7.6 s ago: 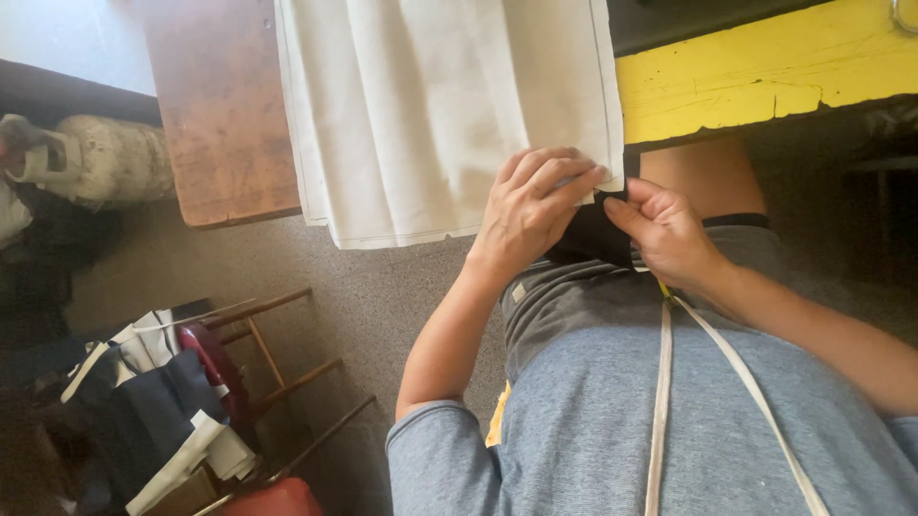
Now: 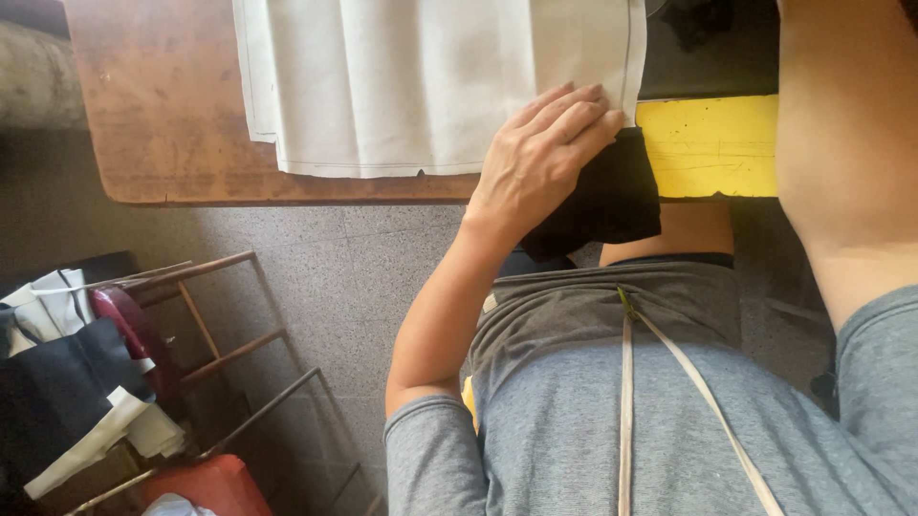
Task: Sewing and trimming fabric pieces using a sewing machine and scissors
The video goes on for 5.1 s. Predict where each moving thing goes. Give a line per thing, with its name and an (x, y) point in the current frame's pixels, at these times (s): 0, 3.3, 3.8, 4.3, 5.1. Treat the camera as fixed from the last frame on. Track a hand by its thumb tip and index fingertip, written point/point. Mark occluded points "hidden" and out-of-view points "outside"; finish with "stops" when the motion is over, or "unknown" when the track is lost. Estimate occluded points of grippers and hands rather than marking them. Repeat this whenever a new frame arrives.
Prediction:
white fabric panel: (438, 79) (430, 44) (429, 40) (432, 35) (424, 30)
black fabric piece: (600, 198) (580, 170) (577, 170) (573, 167) (557, 168)
left hand: (592, 124)/(620, 115) (594, 94)/(622, 38) (576, 98)/(620, 31) (570, 83)/(618, 30) (593, 49)/(616, 27)

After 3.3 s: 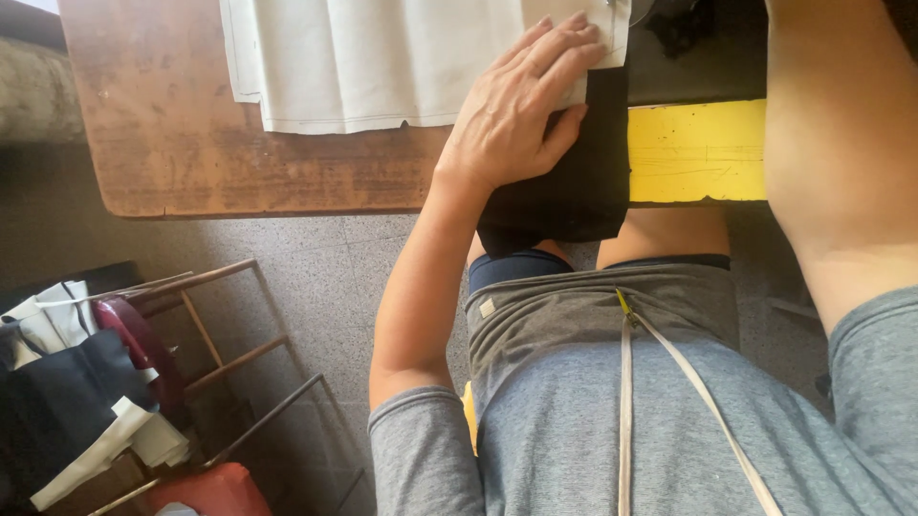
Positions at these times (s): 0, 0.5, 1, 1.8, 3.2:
white fabric panel: (416, 60) (414, 56) (417, 51) (410, 45) (402, 41)
black fabric piece: (567, 179) (564, 179) (560, 176) (544, 177) (538, 165)
left hand: (579, 105)/(603, 50) (561, 109)/(601, 44) (554, 95)/(600, 42) (576, 60)/(598, 39) (579, 41)/(597, 20)

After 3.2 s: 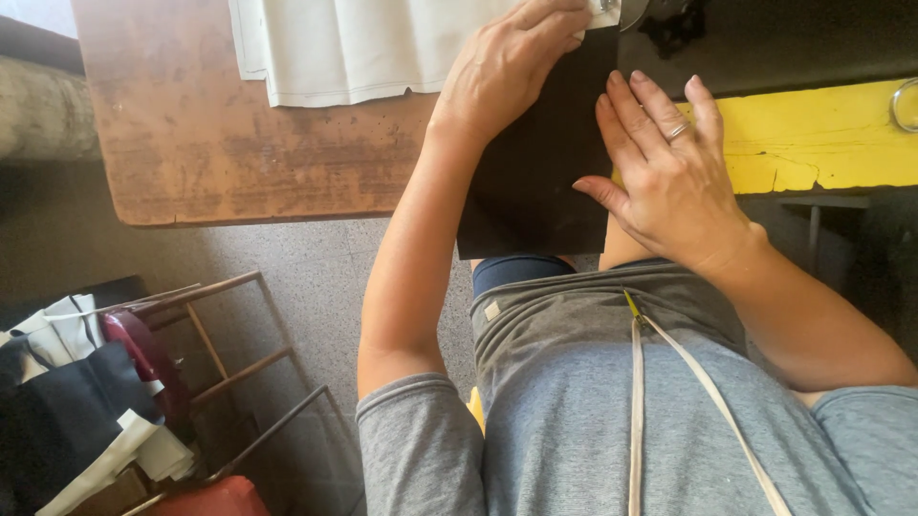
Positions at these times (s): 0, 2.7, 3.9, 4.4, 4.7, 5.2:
white fabric panel: (402, 43) (388, 36) outside (394, 3) stops
black fabric piece: (536, 161) (547, 150) (551, 138) (542, 138) (564, 150) (531, 150)
left hand: (573, 39)/(590, 18) (570, 19)/outside (508, 17)/outside (525, 15)/outside (554, 26)/(556, 14) (594, 34)/outside

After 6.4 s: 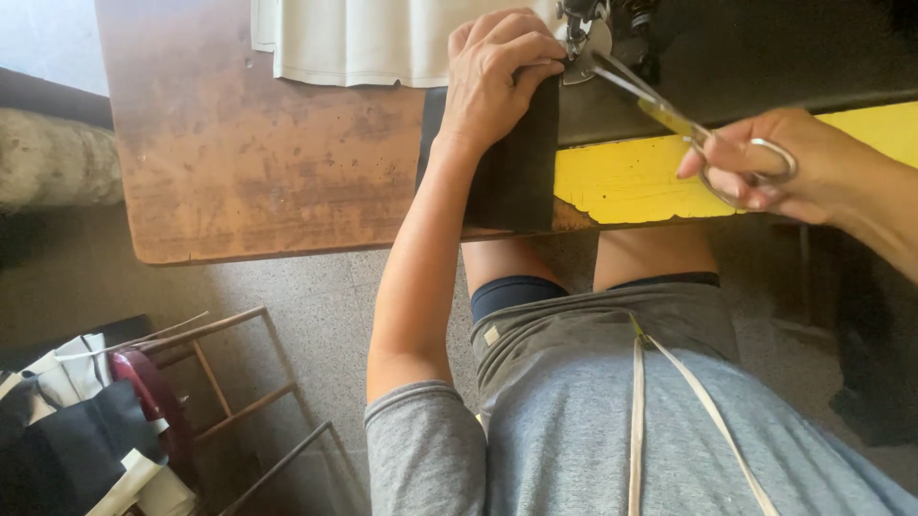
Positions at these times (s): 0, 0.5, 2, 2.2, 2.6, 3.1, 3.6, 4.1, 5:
white fabric panel: (387, 39) (390, 40) (396, 24) (399, 23) (399, 23) (416, 42) (406, 46) (405, 43) (418, 58)
black fabric piece: (509, 165) (510, 166) (515, 154) (516, 165) (507, 172) (506, 185) (500, 186) (476, 169) (508, 187)
large metal scissors: (674, 118) (665, 110) hidden (888, 84) stops
left hand: (560, 61)/(561, 61) (560, 60)/(561, 56) (503, 45)/(531, 38) (521, 46)/(528, 42) (535, 58)/(534, 51) (552, 50)/(557, 49) (493, 66)/(513, 67) (526, 64)/(555, 59) (506, 104)/(556, 72)
right hand: (705, 151)/(687, 180) (673, 142)/(669, 165) unknown

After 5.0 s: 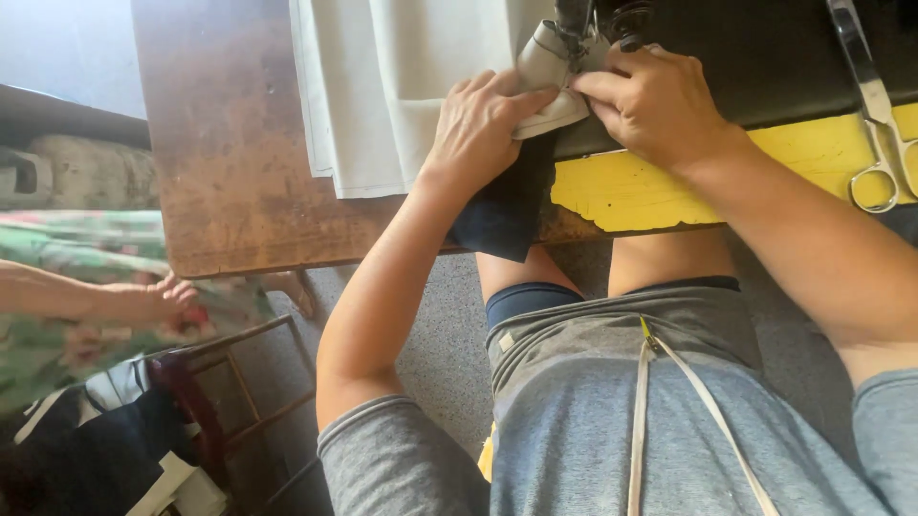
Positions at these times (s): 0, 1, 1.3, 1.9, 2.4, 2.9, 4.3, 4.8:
white fabric panel: (419, 83) (429, 93) (434, 96) (431, 92) (426, 100) (405, 77) (423, 102) (415, 98)
black fabric piece: (509, 201) (539, 213) (580, 213) (585, 208) (574, 217) (539, 197) (538, 212) (533, 207)
left hand: (505, 122)/(551, 90) (562, 153)/(551, 111) (583, 155)/(570, 122) (582, 144)/(568, 145) (542, 131)/(563, 118) (512, 84)/(522, 80) (539, 125)/(577, 90) (531, 121)/(569, 99)

